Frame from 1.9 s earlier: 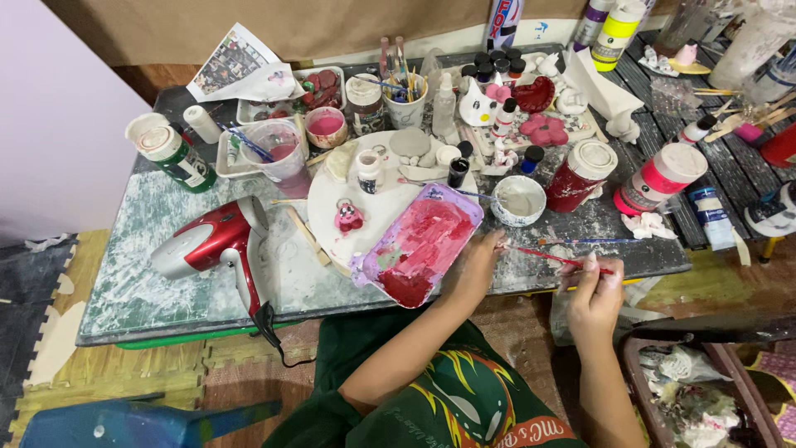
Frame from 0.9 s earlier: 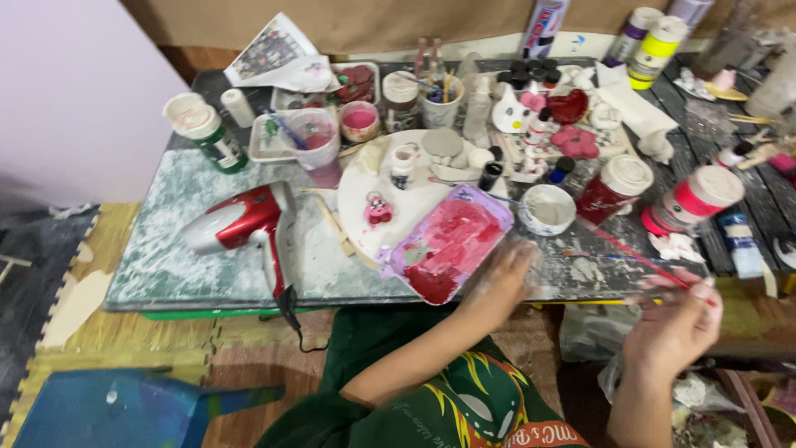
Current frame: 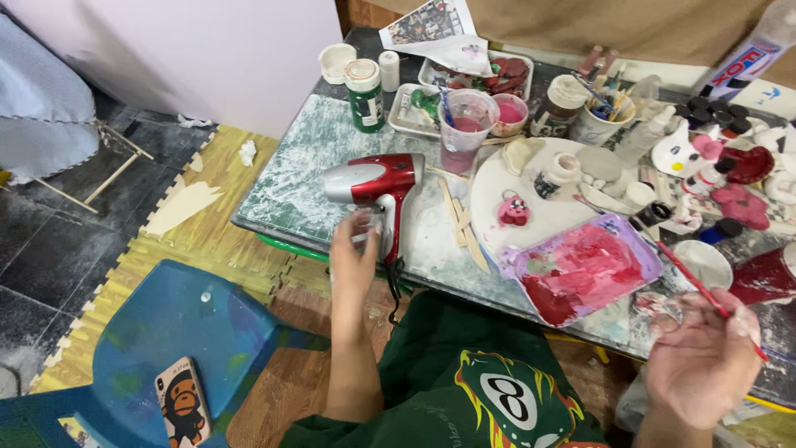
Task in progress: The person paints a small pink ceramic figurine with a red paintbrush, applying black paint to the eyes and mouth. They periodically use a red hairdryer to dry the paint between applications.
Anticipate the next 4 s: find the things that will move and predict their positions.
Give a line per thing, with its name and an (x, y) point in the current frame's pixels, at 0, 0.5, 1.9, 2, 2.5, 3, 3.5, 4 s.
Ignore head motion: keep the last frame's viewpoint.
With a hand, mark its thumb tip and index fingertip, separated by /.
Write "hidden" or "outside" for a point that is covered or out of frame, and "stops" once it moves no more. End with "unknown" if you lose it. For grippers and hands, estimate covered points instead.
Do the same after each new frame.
red and silver hairdryer: (381, 177) (367, 177) (599, 145) (607, 141) (717, 81) (566, 161) (556, 157) (555, 156)
red paintbrush: (706, 295) (638, 269) (643, 267) (644, 266) outside (715, 161) (696, 145) (691, 139)
left hand: (376, 228)/(366, 209) (395, 225)/(364, 208) (583, 233)/(574, 182) (600, 217)/(574, 169) (504, 238)/(495, 99) (485, 232)/(481, 177) (501, 217)/(498, 167) (502, 217)/(498, 166)
right hand: (741, 328)/(718, 313) (671, 294)/(657, 294) (609, 256)/(621, 257) (586, 258)/(637, 255) (685, 187)/(767, 203) (616, 225)/(664, 206) (601, 217)/(647, 199) (600, 219)/(648, 200)

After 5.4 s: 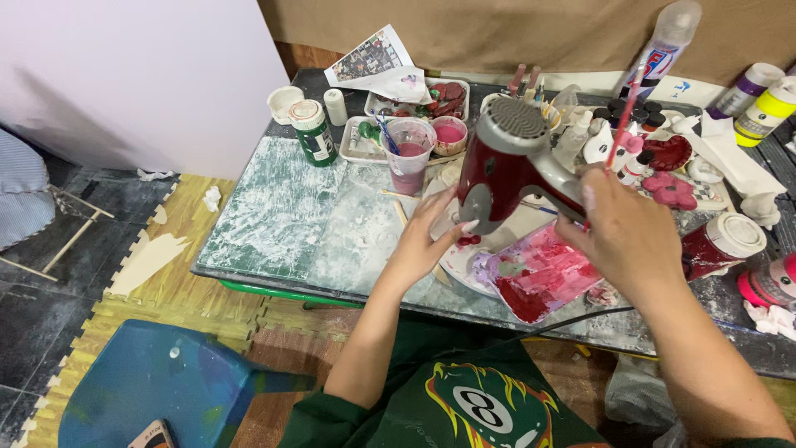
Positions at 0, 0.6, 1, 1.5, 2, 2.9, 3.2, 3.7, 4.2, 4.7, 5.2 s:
red and silver hairdryer: (502, 164) (501, 156) (495, 157) (497, 160) (495, 163) (467, 143) (329, 234) (337, 197) (341, 203) stops
red paintbrush: (619, 131) (613, 134) (602, 132) (606, 135) (601, 136) (504, 230) (472, 260) (732, 233) (678, 201) (636, 191) (693, 200)
left hand: (461, 230)/(454, 185) (464, 217)/(451, 178) (464, 218)/(450, 179) (466, 224)/(451, 182) (466, 223)/(451, 182) (464, 281)/(444, 235) (392, 244)/(382, 225) (370, 218)/(370, 222) (363, 234)/(337, 227) (458, 260)/(436, 207) (466, 254)/(452, 204)
right hand: (555, 222)/(589, 185) (549, 205)/(592, 195) (543, 202)/(586, 189) (547, 207)/(586, 186) (549, 212)/(579, 184) (490, 249)/(533, 237) (428, 312)/(457, 280) (793, 285)/(737, 265) (680, 189)/(666, 202) (642, 185)/(632, 192) (702, 185)/(679, 193)

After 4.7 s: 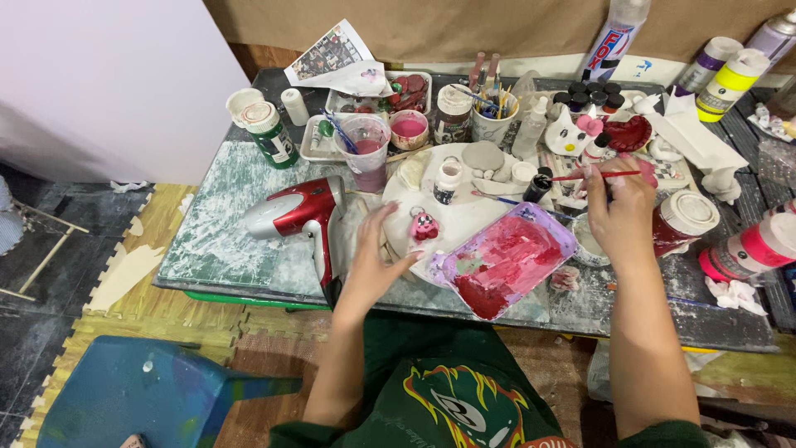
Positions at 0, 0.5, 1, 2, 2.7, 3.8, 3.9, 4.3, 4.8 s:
red paintbrush: (585, 175) (639, 181) (646, 193) (667, 223) (634, 272) (605, 370) (602, 372) (607, 387) (576, 379)
small pink ceramic figurine: (423, 227) (423, 227) (421, 228) (416, 222) (452, 262) (465, 290) (462, 290) (463, 292) (468, 296)
left hand: (418, 258)/(391, 206) (428, 251)/(409, 201) (422, 247)/(413, 201) (415, 236)/(410, 206) (453, 282)/(445, 234) (463, 312)/(458, 267) (464, 311)/(457, 265) (467, 319)/(456, 267) (473, 326)/(460, 270)
right hand: (590, 169)/(582, 176) (646, 164)/(626, 174) (670, 179)/(642, 195) (699, 213)/(669, 230) (666, 276)/(635, 280) (583, 359)/(627, 363) (577, 357)/(628, 361) (579, 362)/(620, 370) (559, 365)/(590, 364)

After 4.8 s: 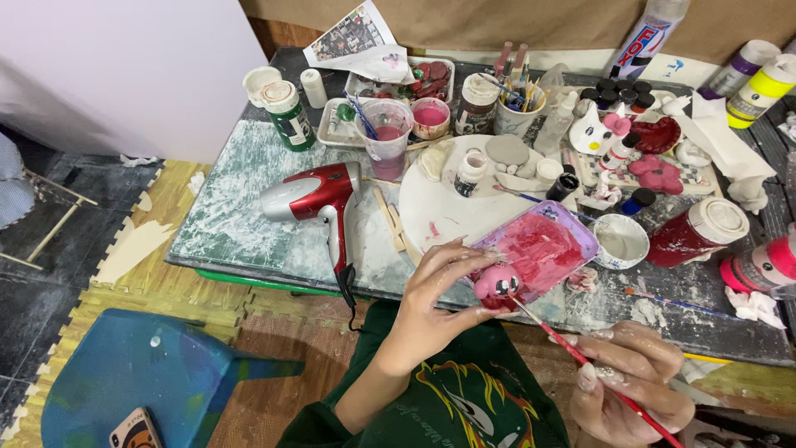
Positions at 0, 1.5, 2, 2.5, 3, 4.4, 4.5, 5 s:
red paintbrush: (599, 376) (624, 375) (616, 371) (609, 371) stops
left hand: (497, 316)/(488, 260) (489, 311)/(482, 259) (480, 306)/(482, 262) stops
right hand: (582, 361)/(616, 362) (608, 358)/(655, 375) (592, 352)/(633, 358) (586, 352)/(628, 358) (581, 352)/(622, 358) (583, 351)/(620, 358) (579, 351)/(619, 359) (584, 354)/(628, 359)

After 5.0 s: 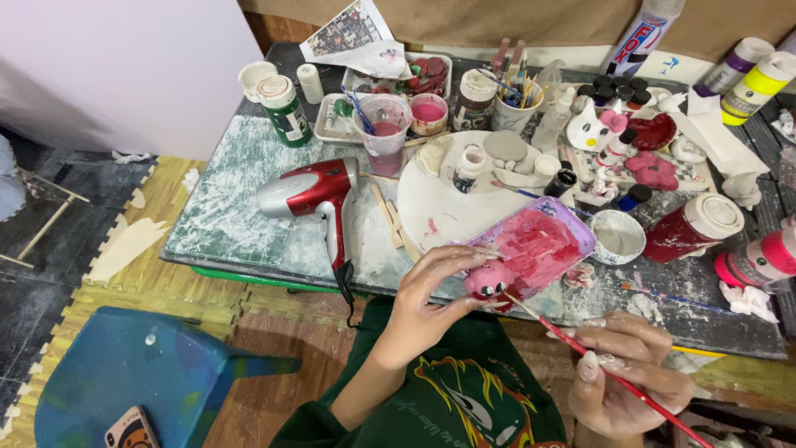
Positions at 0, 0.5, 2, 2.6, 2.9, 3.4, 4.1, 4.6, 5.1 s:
red paintbrush: (607, 370) (636, 369) (616, 370) (716, 334) (690, 219) (616, 187) (703, 225) (646, 352) (622, 354)
small pink ceramic figurine: (489, 281) (487, 277) (491, 282) (483, 261) (480, 227) (475, 225) (478, 227) (501, 241) (503, 248)
left hand: (481, 303)/(479, 261) (483, 302)/(478, 253) (486, 307)/(481, 253) (478, 283)/(476, 235) (477, 250)/(473, 205) (473, 247)/(469, 204) (474, 253)/(471, 205) (492, 268)/(493, 217) (500, 272)/(499, 227)
right hand: (585, 354)/(629, 358) (619, 348)/(662, 359) (585, 346)/(608, 350) (700, 305)/(709, 316) (680, 202)/(681, 212) (608, 181)/(615, 180) (695, 208)/(692, 222) (641, 350)/(659, 338) (604, 336)/(627, 336)

